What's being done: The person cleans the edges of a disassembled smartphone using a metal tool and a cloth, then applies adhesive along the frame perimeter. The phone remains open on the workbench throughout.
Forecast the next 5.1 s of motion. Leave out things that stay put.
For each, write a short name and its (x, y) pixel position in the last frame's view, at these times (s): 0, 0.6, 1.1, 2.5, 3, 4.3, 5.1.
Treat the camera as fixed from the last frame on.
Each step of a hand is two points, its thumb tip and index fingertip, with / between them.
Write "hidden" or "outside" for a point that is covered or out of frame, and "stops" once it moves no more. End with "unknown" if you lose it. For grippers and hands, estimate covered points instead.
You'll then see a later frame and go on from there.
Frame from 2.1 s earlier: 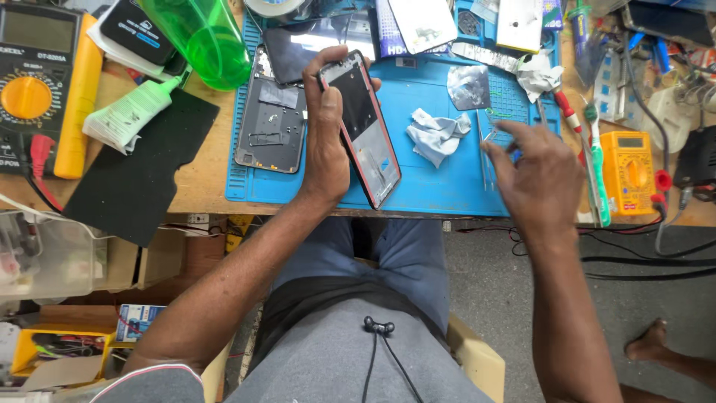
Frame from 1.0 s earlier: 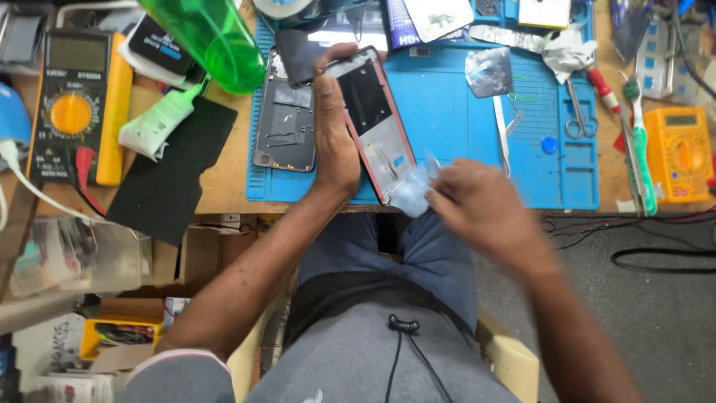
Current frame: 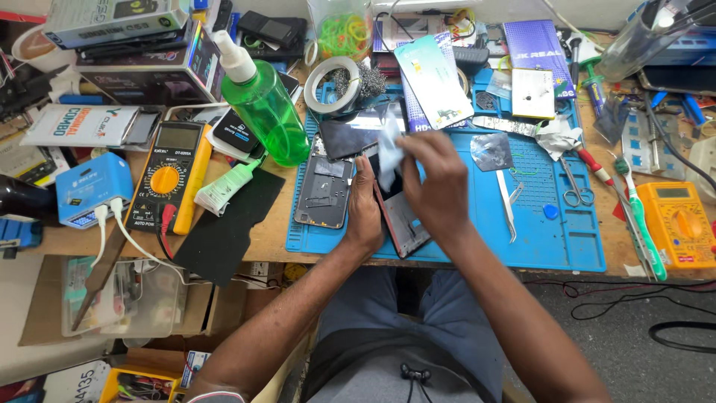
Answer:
red-edged phone frame: (399, 210) (397, 202) (402, 210) (400, 210) (431, 227) (420, 240) (446, 228)
light blue cloth: (389, 151) (470, 188) (488, 162) (536, 149) stops
metal tweezers: (507, 205) (507, 205) (507, 205) (507, 205) (546, 214) (443, 231) (432, 239)
left hand: (357, 160)/(391, 143) (352, 158)/(387, 133) (361, 161)/(399, 143) (359, 164)/(391, 142) (382, 220)/(382, 177) (392, 229)/(389, 191) (408, 230)/(402, 196)
right hand: (408, 155)/(402, 140) (490, 203)/(479, 182) (483, 173)/(482, 162) (507, 234)/(518, 210) (508, 211)/(517, 203) (423, 224)/(423, 209) (411, 229)/(407, 210)

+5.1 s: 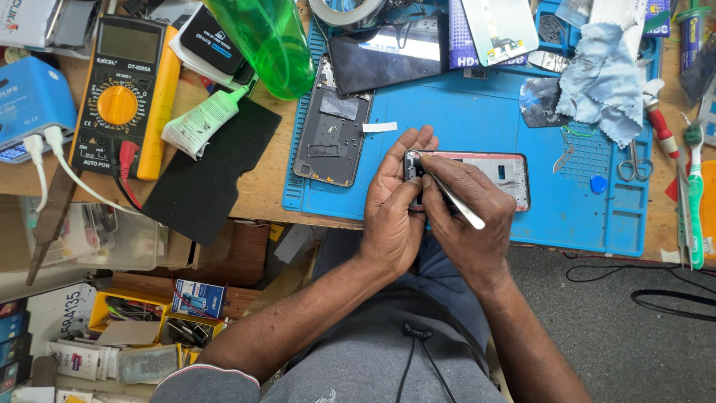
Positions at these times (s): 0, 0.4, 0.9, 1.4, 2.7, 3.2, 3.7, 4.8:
red-edged phone frame: (468, 179) (468, 181) (468, 183) (470, 182) (451, 211) stops
metal tweezers: (453, 199) (458, 196) (463, 197) (458, 192) (478, 162) (479, 154) (478, 156) (421, 164)
left hand: (420, 177)/(417, 131) (422, 176)/(419, 133) (422, 178)/(420, 130) (423, 174)/(421, 129) (418, 172)/(434, 141) stops
right hand: (425, 179)/(425, 156) (426, 179)/(427, 158) (428, 179)/(428, 160) (428, 176)/(428, 155) (441, 160)/(441, 151) (447, 155)/(445, 145) (442, 157)/(441, 149) (435, 159)/(413, 145)

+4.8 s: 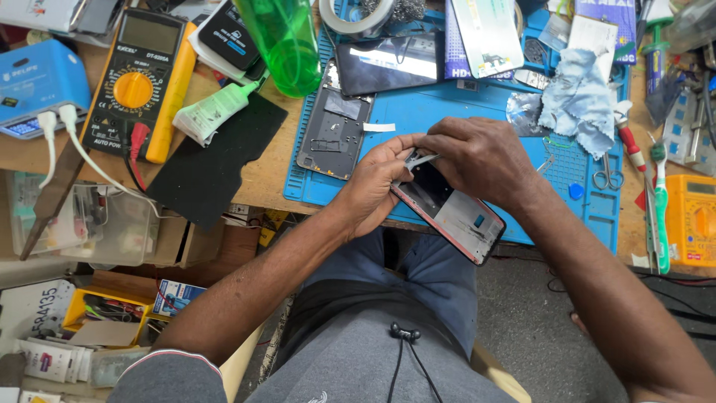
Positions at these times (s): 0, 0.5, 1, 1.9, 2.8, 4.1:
metal tweezers: (423, 160) (411, 170) (436, 161) (496, 141) (473, 148) (472, 147)
left hand: (412, 174)/(435, 140) (358, 112)/(434, 137) (357, 110)/(438, 137) (410, 171)/(432, 139) stops
right hand: (436, 155)/(418, 141) (438, 152)/(422, 144) (432, 152)/(425, 144) (495, 120)/(461, 140) (439, 151)/(441, 146) (438, 150)/(440, 144)

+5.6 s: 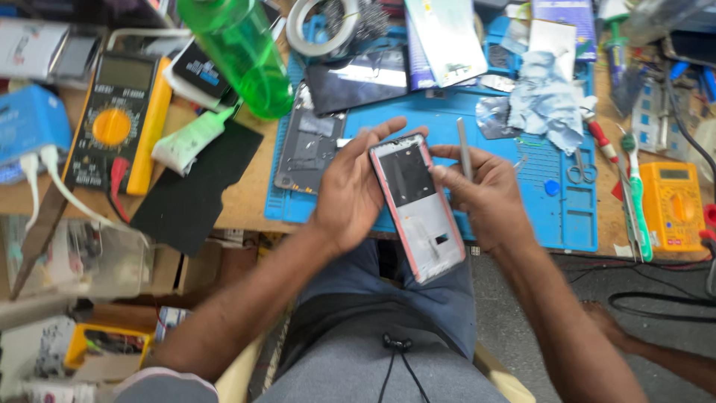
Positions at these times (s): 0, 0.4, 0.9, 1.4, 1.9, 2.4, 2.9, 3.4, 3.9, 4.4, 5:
red-edged phone frame: (416, 207) (396, 217) (397, 222) (396, 226) (391, 225) (392, 225) (394, 219) (415, 235) (405, 181) (433, 176) (413, 171)
metal tweezers: (464, 151) (475, 151) (482, 170) (467, 190) (467, 195) (474, 171) (507, 165) (498, 157) stops
left hand: (373, 139)/(404, 126) (364, 158)/(402, 142) (371, 156)/(414, 147) (370, 159)/(415, 150) (367, 159)/(414, 152) (369, 158)/(417, 154) (374, 154)/(419, 141) (410, 160)/(473, 154) (361, 149)/(387, 103) (298, 195)/(282, 145) (112, 65)/(83, 27)
right hand: (433, 172)/(429, 156) (478, 147)/(462, 161) (459, 171)/(488, 159) (449, 179)/(455, 173) (446, 183)/(451, 180) (455, 165)/(469, 166) (495, 161)/(514, 145) (524, 159)/(543, 138) (421, 252)/(459, 171) (471, 215)/(469, 143) (525, 195)/(518, 196)

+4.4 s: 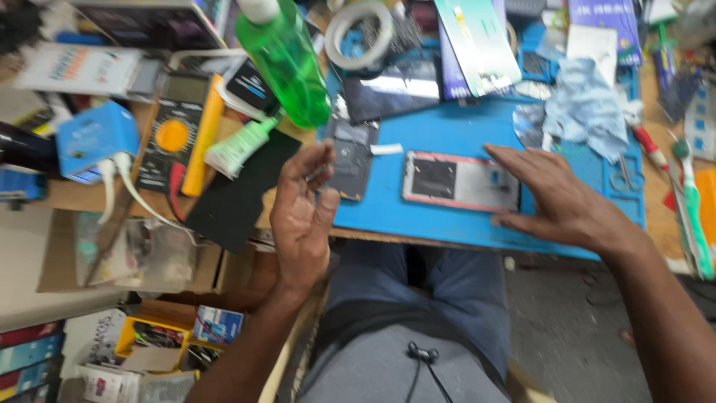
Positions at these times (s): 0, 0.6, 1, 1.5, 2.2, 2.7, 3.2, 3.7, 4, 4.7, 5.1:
red-edged phone frame: (461, 182) (440, 187) stops
light blue cloth: (586, 106) (586, 106) (586, 106) (586, 106) (586, 106) (586, 106) (586, 106) (586, 106) (586, 106) (586, 106) (571, 115)
green spray bottle: (284, 58) (284, 58) (284, 58) (284, 58) (284, 58) (284, 58) (195, 12) outside outside hidden hidden
left hand: (336, 193)/(322, 152) (192, 98)/(175, 71) (345, 96)/(347, 72) (478, 115)/(482, 84) (487, 353)/(483, 342) (364, 219)/(310, 151) (232, 60)/outside outside outside (347, 208)/(328, 178) (349, 200)/(330, 171)
right hand: (500, 216)/(492, 148) (558, 198)/(550, 200) (584, 196)/(579, 189) (597, 186)/(597, 176) (583, 183)/(584, 182) (579, 182)/(575, 170) unknown

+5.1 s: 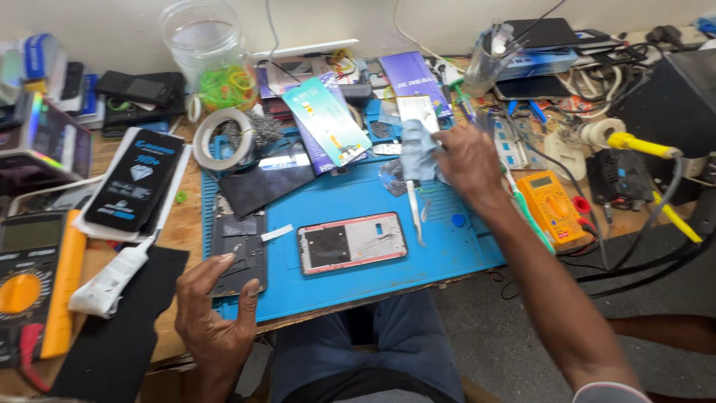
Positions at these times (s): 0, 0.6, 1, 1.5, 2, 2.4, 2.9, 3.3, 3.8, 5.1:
light blue cloth: (421, 151) (450, 158) stops
white glue tube: (110, 280) (110, 280) (110, 280) (110, 280) (110, 280) (115, 282) (54, 274) (350, 365) (331, 368) (393, 323)
stack of teal and purple packages: (326, 123) (326, 123) (330, 106) (409, 88) (403, 101) (396, 116) (382, 147) (382, 147) hidden hidden
left hand: (259, 280)/(229, 260) (253, 270)/(226, 249) (259, 273)/(230, 249) (253, 272)/(227, 250) outside (93, 315)/(66, 294) (65, 307)/(42, 268) (341, 373)/(336, 367) (334, 370)/(319, 356) (316, 331)/(298, 289)
right hand: (437, 157)/(438, 140) (336, 140)/(362, 85) (331, 142)/(351, 89) (411, 111)/(429, 90) (430, 192)/(444, 186) (435, 216)/(443, 221) (417, 232)/(419, 223) (349, 335)/(336, 312) (362, 353)/(349, 323) (414, 320)/(405, 311)

